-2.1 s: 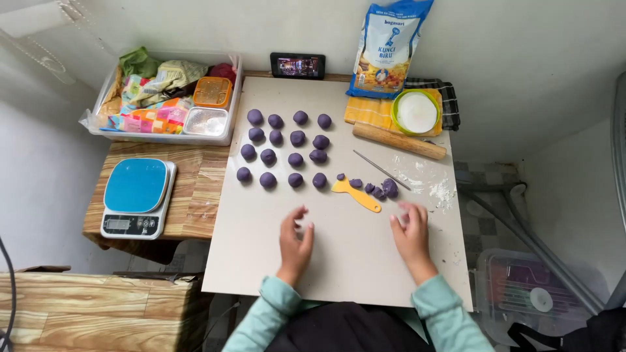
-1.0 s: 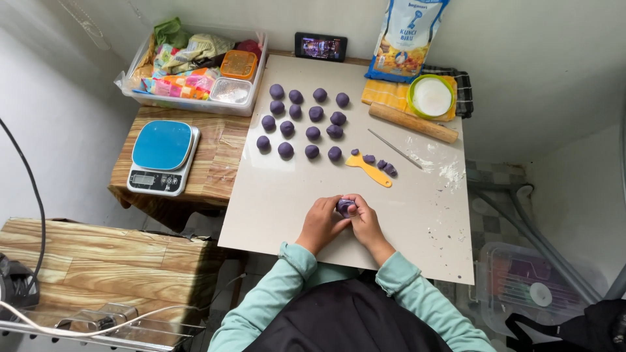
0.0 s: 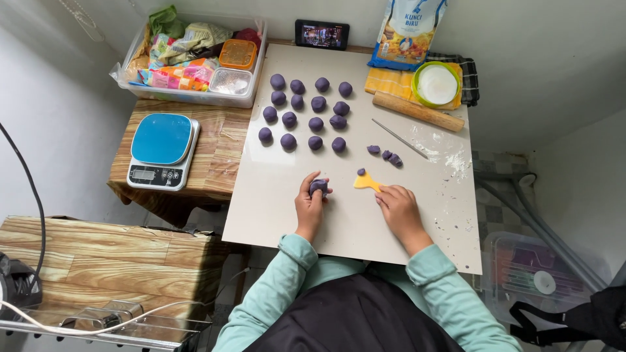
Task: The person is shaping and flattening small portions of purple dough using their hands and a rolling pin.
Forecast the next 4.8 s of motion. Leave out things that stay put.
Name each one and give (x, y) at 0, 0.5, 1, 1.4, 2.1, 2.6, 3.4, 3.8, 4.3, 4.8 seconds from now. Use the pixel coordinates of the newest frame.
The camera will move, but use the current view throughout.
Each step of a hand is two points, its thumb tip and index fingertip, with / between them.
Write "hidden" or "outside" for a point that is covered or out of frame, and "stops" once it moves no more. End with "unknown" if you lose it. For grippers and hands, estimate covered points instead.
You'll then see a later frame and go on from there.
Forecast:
large purple dough lump: (318, 187) (313, 200) (325, 187) (346, 186) (326, 193) (325, 177) (366, 211) (367, 211) (371, 216) (363, 210)
yellow plastic dough scraper: (375, 186) (410, 187) stops
small purple dough scrap: (361, 172) (373, 173) (390, 174) stops
left hand: (318, 191)/(319, 174) (323, 189)/(323, 208) (316, 194)/(317, 166) (328, 193)/(331, 175) (305, 172)/(330, 193) (335, 172)/(333, 169) (372, 210)/(372, 198) (378, 221)/(382, 206) (381, 218)/(373, 223) (374, 211)/(378, 213)
right hand: (376, 200)/(377, 196) (363, 181)/(364, 172) (334, 200)/(339, 178) (352, 185)/(345, 176) (336, 204)/(337, 199) (350, 200)/(350, 194) (372, 220)/(373, 202) (374, 209)/(371, 207) (382, 209)/(376, 213) (387, 202)/(387, 199)

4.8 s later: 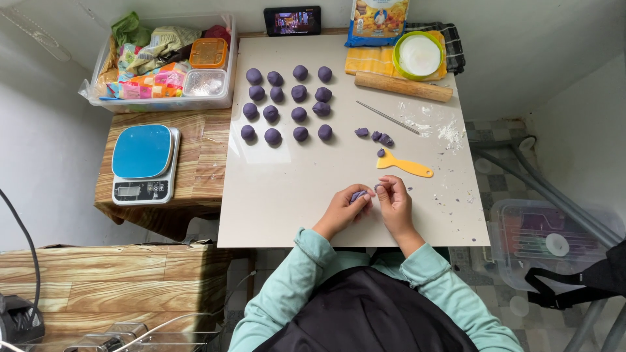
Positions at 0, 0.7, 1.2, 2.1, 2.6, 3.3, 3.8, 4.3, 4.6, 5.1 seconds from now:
large purple dough lump: (357, 197) (337, 191) (345, 187) (329, 193) (339, 192) (334, 198) (344, 188) (353, 187) (346, 187) (340, 184)
yellow plastic dough scraper: (405, 165) (405, 165) (406, 166) (408, 190) (396, 150) (413, 161) stops
left hand: (368, 196)/(373, 197) (347, 190)/(348, 183) (338, 174)/(346, 171) (325, 172)/(332, 185) (342, 192)/(344, 178) (316, 183)/(341, 200) (341, 190)/(339, 174) (360, 189)/(352, 181) (352, 186)/(346, 185) (339, 178)/(318, 173)
right hand: (381, 185)/(381, 182) (376, 143)/(376, 145) (412, 176)/(415, 164) (418, 193)/(417, 192) (410, 158)/(413, 148) (347, 190)/(345, 181) (335, 197)/(343, 175) (354, 185)/(353, 191) (349, 188)/(354, 181) (343, 195)/(346, 189)

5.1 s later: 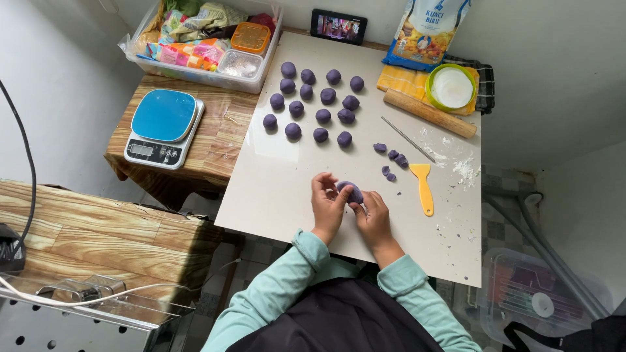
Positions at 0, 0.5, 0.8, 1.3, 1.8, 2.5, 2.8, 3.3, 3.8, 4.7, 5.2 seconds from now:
large purple dough lump: (349, 192) (345, 201) (342, 208) (340, 201) (356, 194) (343, 191) (354, 191) (352, 194) (340, 189) (322, 187) (323, 191)
left hand: (350, 186)/(331, 176) (351, 185)/(344, 201) (336, 182)/(337, 204) (330, 177)/(339, 191) (351, 198)/(363, 180) (340, 185)/(353, 178) (358, 194)/(360, 181) (350, 189)/(358, 188) (355, 192)/(344, 174) (337, 181)/(329, 179) (329, 182)/(337, 189)
right hand: (351, 203)/(354, 198) (350, 203)/(350, 205) (337, 214)/(346, 206) (340, 214)/(344, 211) (351, 199)/(365, 201) (338, 211)/(349, 189) (361, 200)/(365, 191) (355, 198)/(363, 185) (353, 195)/(350, 198) (353, 197)/(354, 185) (353, 197)/(362, 184)

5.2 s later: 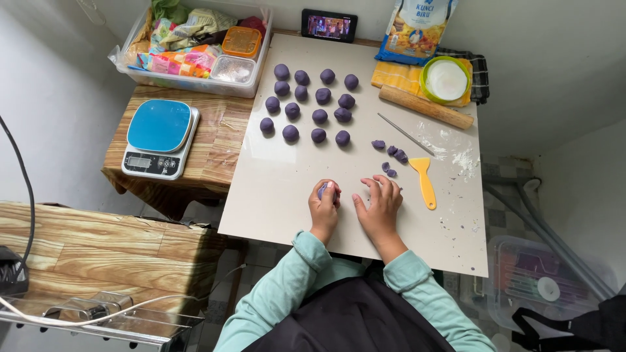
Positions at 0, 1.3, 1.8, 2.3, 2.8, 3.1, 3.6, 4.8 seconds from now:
large purple dough lump: (325, 192) (354, 200) (360, 199) (372, 209) hidden hidden hidden hidden
left hand: (330, 183)/(339, 189) (350, 188)/(358, 195) (362, 204)/(362, 176) (356, 201)/(359, 177) (343, 193)/(329, 168) (343, 194)/(327, 169) (334, 189)/(329, 169) (338, 195)/(332, 173)
right hand: (355, 196)/(364, 183) (362, 195)/(364, 187) (362, 204)/(357, 188) (362, 201)/(365, 202) (372, 198)/(371, 210) (350, 204)/(358, 211) (337, 187)/(346, 175) (331, 172)/(351, 134)

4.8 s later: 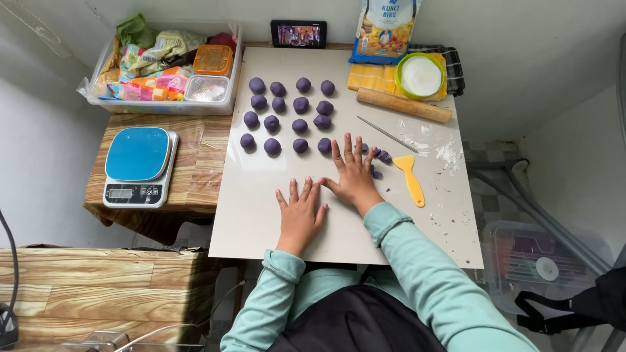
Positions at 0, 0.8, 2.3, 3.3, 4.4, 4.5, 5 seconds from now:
large purple dough lump: hidden (357, 210) (350, 200) (349, 199) (342, 214) (341, 216) (340, 220)
left hand: (326, 205)/(318, 183) (363, 230)/(360, 200) (357, 209)/(355, 184) (356, 207)/(353, 200) (335, 190)/(338, 208) (328, 190)/(338, 206) (349, 205)/(358, 201)
right hand: (316, 182)/(332, 142) (364, 201)/(371, 175) (348, 208)/(355, 200) (348, 213)/(359, 202) (339, 222)/(345, 213) (338, 225)/(345, 217) (337, 227)/(352, 204)

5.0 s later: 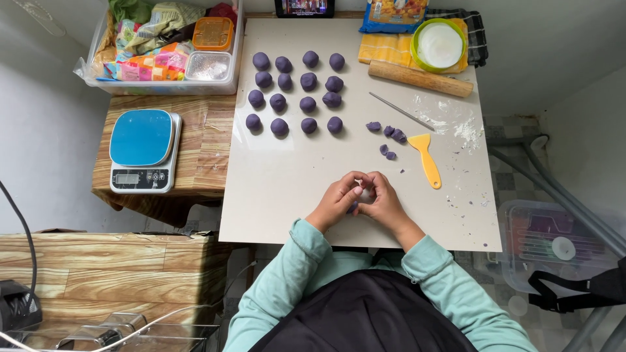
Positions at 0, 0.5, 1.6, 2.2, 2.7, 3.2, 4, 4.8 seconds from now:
large purple dough lump: (352, 203) hidden (370, 181) (368, 184) (370, 185) (363, 191) (361, 178) (356, 185)
left hand: (363, 189)/(372, 184) (342, 176)/(352, 185) (366, 185)/(365, 181) (363, 184)/(363, 181) (359, 180)/(361, 166) (353, 168)/(387, 169) (356, 171)/(367, 164) (349, 170)/(363, 176)
right hand: (348, 210)/(363, 187) (344, 205)/(364, 180) (379, 180)/(381, 181) (375, 181)/(372, 173) (380, 179)/(376, 174) (370, 189)/(378, 183) (375, 182)/(377, 178) (374, 182)/(373, 181)

